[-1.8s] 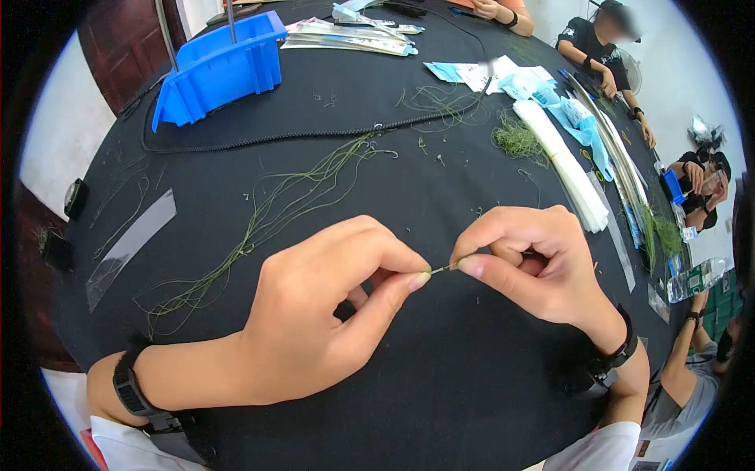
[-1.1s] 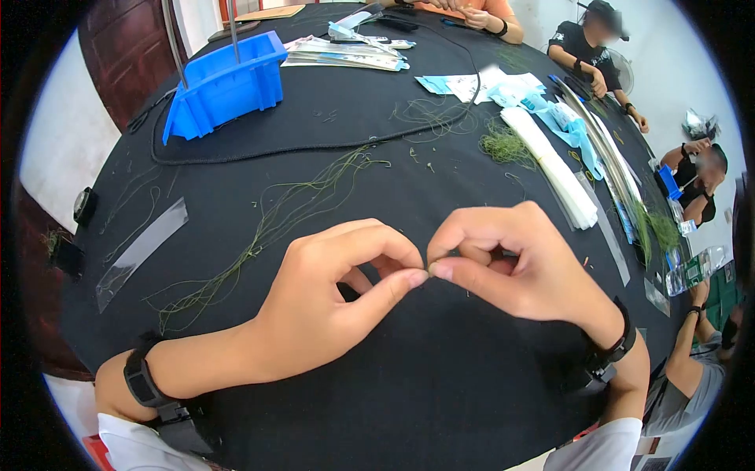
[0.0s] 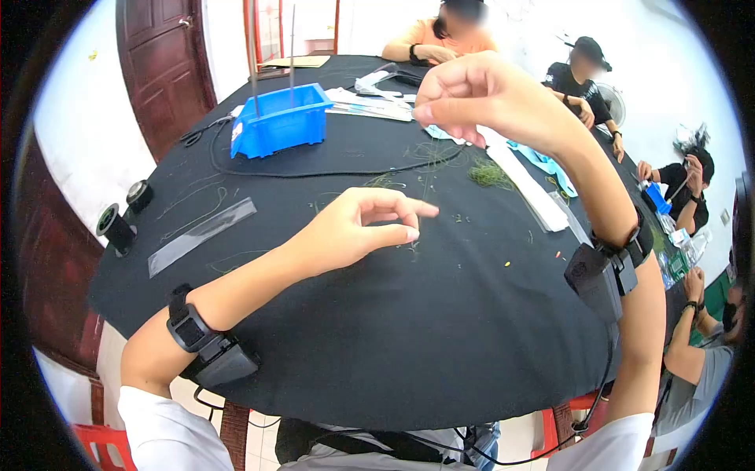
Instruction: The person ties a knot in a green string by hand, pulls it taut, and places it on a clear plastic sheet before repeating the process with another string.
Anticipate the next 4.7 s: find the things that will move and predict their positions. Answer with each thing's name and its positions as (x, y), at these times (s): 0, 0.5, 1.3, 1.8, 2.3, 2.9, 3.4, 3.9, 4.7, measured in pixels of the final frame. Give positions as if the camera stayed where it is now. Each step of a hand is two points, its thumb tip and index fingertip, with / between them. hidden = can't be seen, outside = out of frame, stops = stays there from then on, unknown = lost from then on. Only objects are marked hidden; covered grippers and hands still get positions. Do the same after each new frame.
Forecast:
green string with hook: (419, 177) (370, 152) (210, 154) (175, 195) (187, 233) (195, 233) stops
clear plastic sheet: (202, 234) (202, 234) (202, 234) (202, 234) (202, 234) (202, 234) (202, 234) (202, 265) (208, 117)
left hand: (415, 235)/(412, 236) (342, 201)/(346, 210) (178, 186)/(185, 192) (138, 216)/(141, 221) (147, 250)/(149, 253) (154, 255)/(156, 255) (157, 258)/(156, 248) (149, 239)/(152, 239) (158, 253)/(155, 246)
right hand: (423, 118)/(424, 131) (374, 82)/(370, 83) (195, 68)/(199, 75) (200, 159)/(199, 162) (212, 211)/(210, 213) (220, 214)/(219, 214) (226, 222)/(229, 213) (238, 224)/(239, 218) (224, 138)/(231, 137)

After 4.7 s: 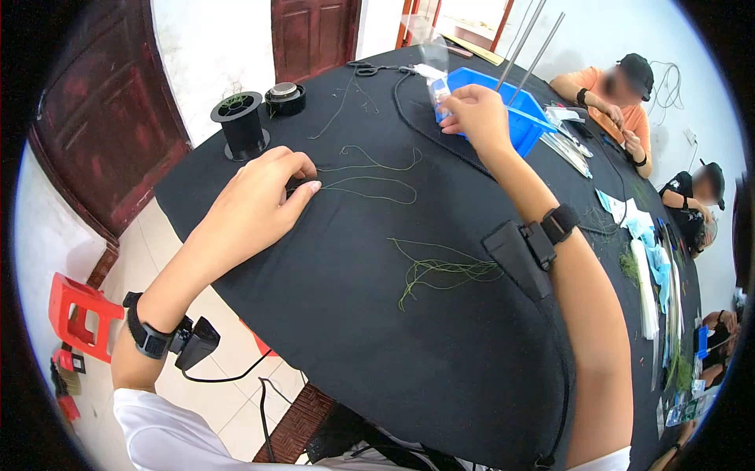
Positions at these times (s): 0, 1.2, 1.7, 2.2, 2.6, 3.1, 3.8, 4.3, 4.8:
clear plastic sheet: (429, 61) (344, 104) stops
clear plastic sheet: hidden hidden hidden (673, 414) (673, 414) (673, 414) (656, 391) (653, 369) (656, 373)
left hand: (310, 187)/(307, 175) outside/(581, 467) unknown
right hand: (441, 96)/(445, 99) (609, 215)/(609, 208) unknown

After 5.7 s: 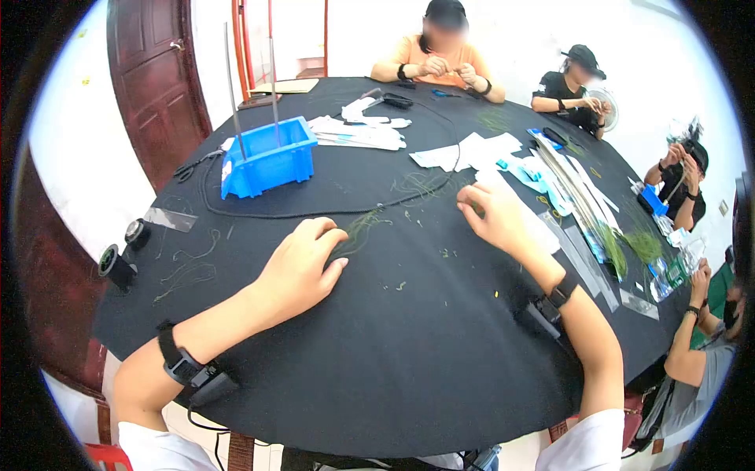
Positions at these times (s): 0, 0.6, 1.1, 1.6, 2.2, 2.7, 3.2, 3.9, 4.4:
green string: hidden hidden hidden (375, 222) (381, 224) (382, 223) (381, 223) (382, 224) (401, 229)
small metal fishing hook: hidden hidden hidden hidden hidden hidden (348, 191) (377, 199) (383, 215)
left hand: (342, 262)/(342, 239) (323, 204)/(317, 191) (343, 216)/(334, 204) (329, 186)/(327, 178) (334, 191)/(334, 184) (339, 192)/(333, 192) (341, 191)/(334, 192) (368, 202)/(372, 199) (387, 236)/(396, 222)
right hand: (465, 208)/(466, 202) (444, 216)/(445, 213) (398, 216)/(400, 211) (394, 219)/(397, 212) (400, 221)/(403, 216) (404, 219)/(400, 214) (402, 220)/(402, 215) (395, 224)/(389, 222) (404, 233)/(396, 237)

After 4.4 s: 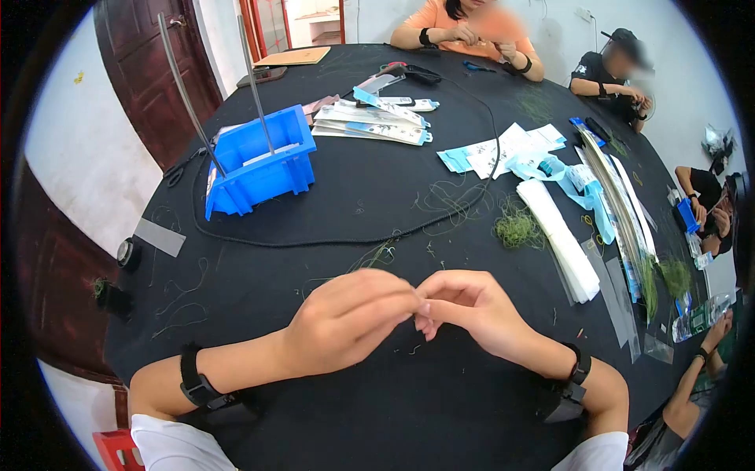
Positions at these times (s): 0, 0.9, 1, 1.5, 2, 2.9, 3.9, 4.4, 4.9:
green string: (419, 304) (409, 308) (406, 303) (403, 286) (419, 271) (450, 217) (411, 310) (412, 313) (413, 318)
small metal fishing hook: (396, 275) (408, 306) (402, 294) hidden hidden hidden hidden hidden hidden
left hand: (399, 313)/(411, 301) (395, 307)/(401, 305) (391, 298)/(398, 296) (370, 277)/(379, 272) (370, 274)/(375, 277) (350, 249)/(357, 250) (398, 311)/(408, 310) (401, 310)/(415, 317) (396, 306)/(410, 314)
right hand: (423, 307)/(411, 308) (422, 317)/(420, 302) (421, 317)/(419, 302) (433, 297)/(433, 286) (455, 276)/(454, 272) (584, 168)/(578, 171) (423, 314)/(422, 303) (424, 318)/(422, 304) (426, 321)/(419, 309)

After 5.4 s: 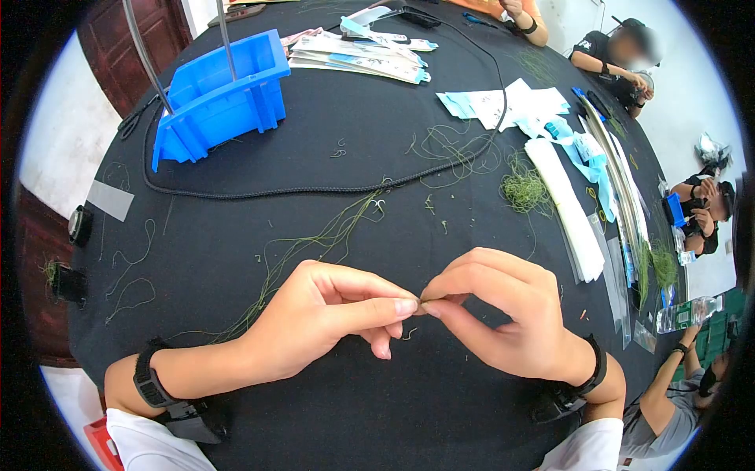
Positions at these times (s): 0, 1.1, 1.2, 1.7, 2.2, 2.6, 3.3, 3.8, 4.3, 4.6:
left hand: (403, 304)/(413, 308) (401, 318)/(410, 309) (398, 318)/(408, 309) (395, 320)/(398, 314) (397, 321)/(401, 317) (390, 309)/(401, 306) (390, 293)/(402, 294) (392, 295)/(404, 302) (389, 296)/(400, 310) (388, 294)/(399, 310)

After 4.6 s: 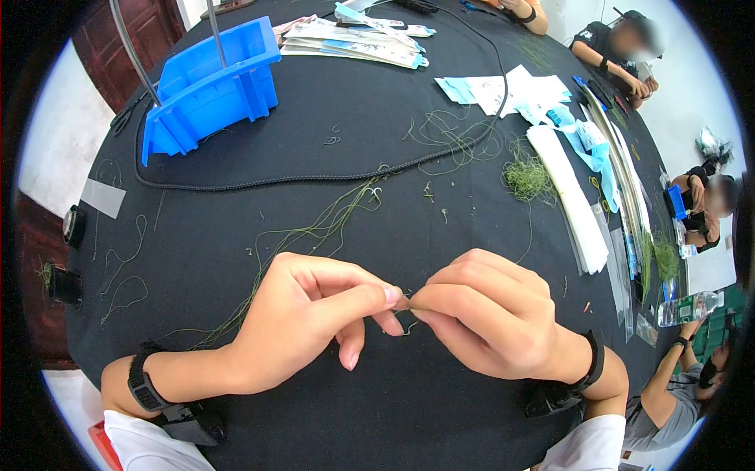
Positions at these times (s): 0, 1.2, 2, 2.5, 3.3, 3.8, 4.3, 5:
green string: (408, 305) (415, 298) (411, 299) (439, 281) (481, 243) (457, 292) (428, 294) (422, 297)
small metal fishing hook: hidden hidden hidden (405, 291) (402, 298) (421, 315) hidden hidden
left hand: (385, 289)/(397, 305) (401, 302)/(406, 303) (398, 309)/(399, 302) (387, 300)/(389, 298) (390, 306)/(388, 306) (401, 325)/(408, 317) (409, 335)/(417, 320) (403, 336)/(415, 325)
right hand: (427, 309)/(428, 297) (431, 297)/(430, 289) (429, 300)/(424, 289) (467, 250)/(465, 237) (580, 181)/(563, 176) (536, 261)/(527, 269) (456, 340)/(453, 339) (442, 336)/(447, 330)

